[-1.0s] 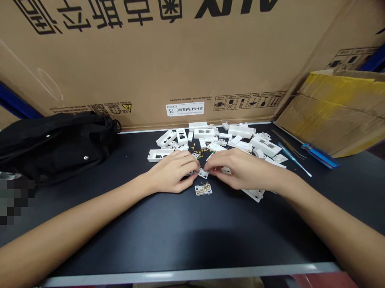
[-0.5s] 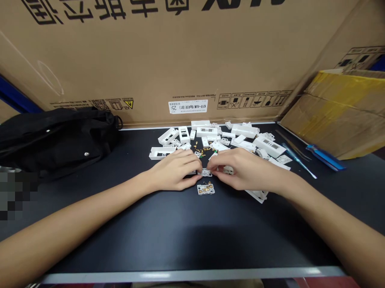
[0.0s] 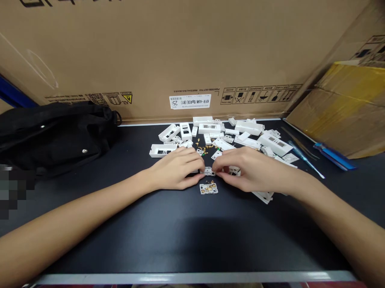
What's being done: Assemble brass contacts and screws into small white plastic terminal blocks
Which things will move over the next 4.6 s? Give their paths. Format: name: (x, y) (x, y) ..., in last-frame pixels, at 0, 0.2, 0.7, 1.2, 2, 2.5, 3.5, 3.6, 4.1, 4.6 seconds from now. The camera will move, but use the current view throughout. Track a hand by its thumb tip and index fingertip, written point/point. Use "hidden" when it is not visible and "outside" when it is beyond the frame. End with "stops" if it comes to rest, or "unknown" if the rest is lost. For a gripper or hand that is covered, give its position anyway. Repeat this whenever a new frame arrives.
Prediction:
right hand: (224, 174)/(218, 179) (224, 173)/(218, 178) (225, 172)/(221, 177) (225, 172)/(217, 179) (217, 168)/(215, 174) (212, 170)/(209, 177) (214, 170)/(211, 177) (215, 171)/(210, 176) (220, 172)/(215, 181) (219, 169)/(211, 176)

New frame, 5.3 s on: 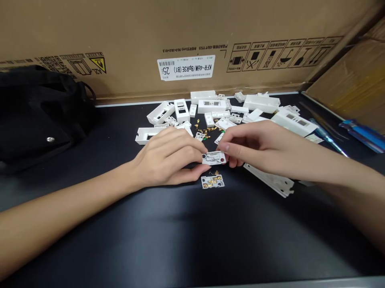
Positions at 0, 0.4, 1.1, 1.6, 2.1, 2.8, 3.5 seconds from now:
small white plastic terminal block cover: (214, 158) (214, 161) (215, 161) (217, 158) (220, 162) (226, 176) (215, 186)
left hand: (205, 167)/(200, 163) (204, 168)/(201, 164) (205, 169)/(203, 161) (205, 166)/(204, 155) (197, 175)/(200, 167) (204, 190)/(204, 179) (207, 196)/(206, 181)
right hand: (218, 151)/(225, 161) (218, 154)/(223, 168) (221, 163)/(215, 161) (221, 160)/(218, 161) (228, 165)/(219, 166) (230, 182)/(224, 178) (227, 198)/(214, 190)

